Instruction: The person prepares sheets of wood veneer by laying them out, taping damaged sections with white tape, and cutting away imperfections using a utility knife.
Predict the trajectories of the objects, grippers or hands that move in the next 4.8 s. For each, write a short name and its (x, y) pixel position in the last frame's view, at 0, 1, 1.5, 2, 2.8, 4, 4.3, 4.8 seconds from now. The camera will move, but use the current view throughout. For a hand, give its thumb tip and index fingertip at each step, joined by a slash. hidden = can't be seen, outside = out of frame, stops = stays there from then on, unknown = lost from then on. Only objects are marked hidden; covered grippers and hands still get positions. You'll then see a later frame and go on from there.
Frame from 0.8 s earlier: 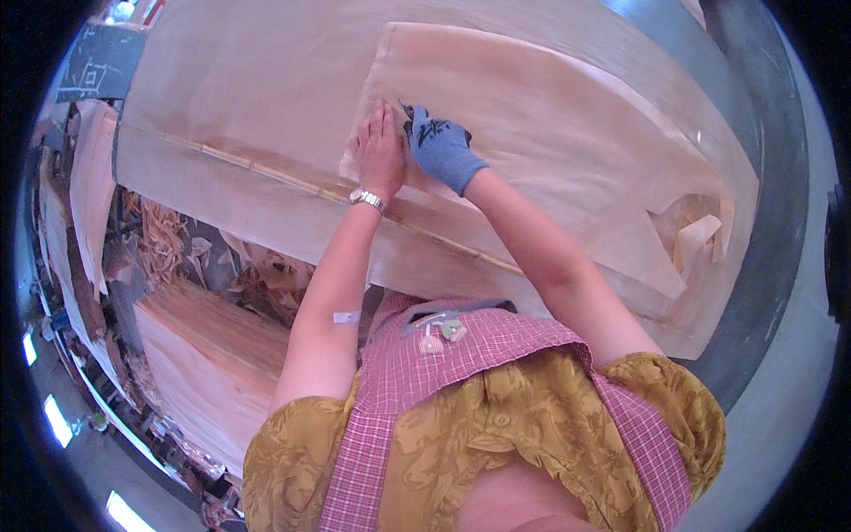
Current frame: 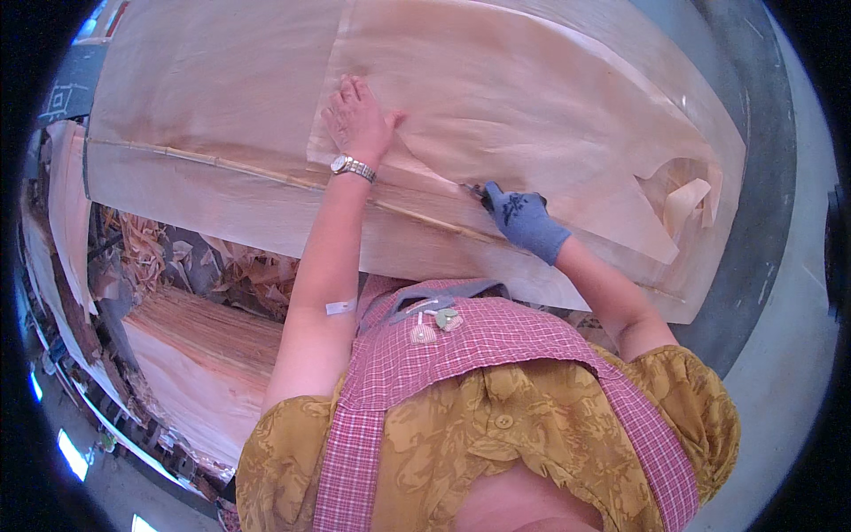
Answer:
utility knife: (476, 193) (436, 64) (395, 60) (586, 94) (610, 254) (586, 207) (592, 207) (590, 197)
large wood veneer sheet: (532, 73) (532, 73) (532, 73) (532, 73) (532, 73) (616, 59) (504, 5) outside
long narrow veneer strip: hidden hidden hidden (615, 230) (615, 230) (604, 218) (590, 224) (561, 195)
left hand: (405, 111)/(363, 72) (442, 120)/(396, 81) (403, 94)/(380, 40) (520, 113)/(525, 68) (528, 123)/(542, 78) outside outside (409, 88)/(431, 32)
right hand: (494, 205)/(492, 193) (454, 72)/(457, 67) (409, 63)/(403, 57) (597, 107)/(600, 102) (612, 267)/(618, 255) (589, 208)/(591, 193) (595, 212)/(599, 197) (598, 206)/(601, 192)

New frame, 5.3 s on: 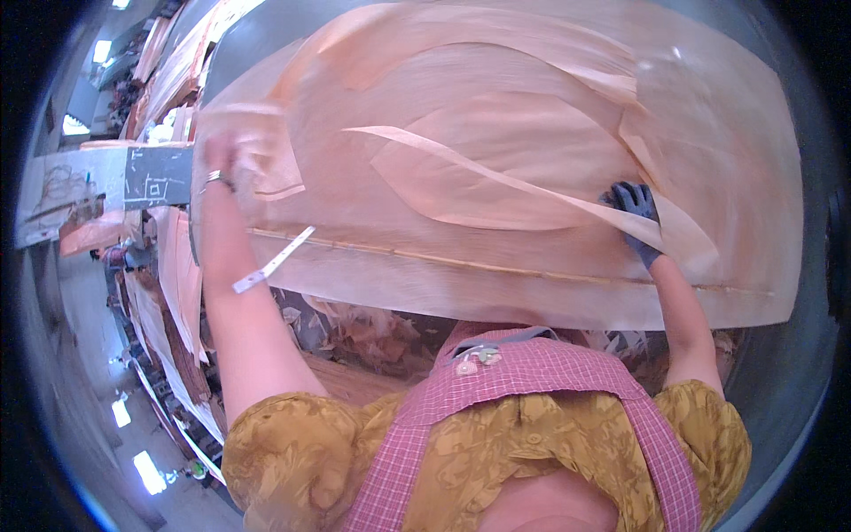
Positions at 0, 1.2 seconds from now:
utility knife: (609, 198) (780, 348)
large wood veneer sheet: (372, 47) (460, 36)
long narrow veneer strip: (572, 202) (750, 277)
left hand: (233, 133)/(232, 143) (513, 205)/(519, 148)
right hand: (616, 207)/(615, 192) (777, 334)/(779, 326)

